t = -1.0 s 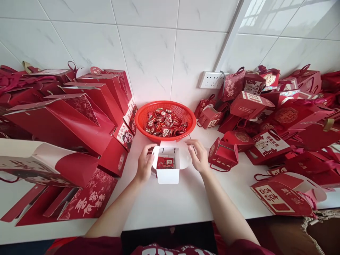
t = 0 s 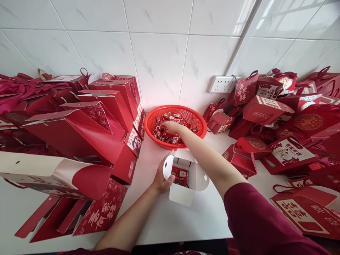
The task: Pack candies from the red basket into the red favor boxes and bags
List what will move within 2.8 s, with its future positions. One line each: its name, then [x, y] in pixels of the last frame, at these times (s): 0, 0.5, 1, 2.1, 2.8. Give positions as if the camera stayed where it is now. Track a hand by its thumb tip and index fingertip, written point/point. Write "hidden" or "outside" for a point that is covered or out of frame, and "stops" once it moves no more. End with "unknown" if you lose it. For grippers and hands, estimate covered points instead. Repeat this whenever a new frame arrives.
red-orange wrapped candy: hidden hidden [184, 152] [185, 175] hidden
left hand: [174, 176]/[171, 152] [174, 172]/[172, 153] [175, 170]/[172, 151] [175, 170]/[176, 162] [162, 161]/[166, 158]
right hand: [167, 131]/[162, 127] [170, 130]/[168, 130] [189, 148]/[186, 148] [206, 176]/[195, 165] [190, 179]/[192, 148]

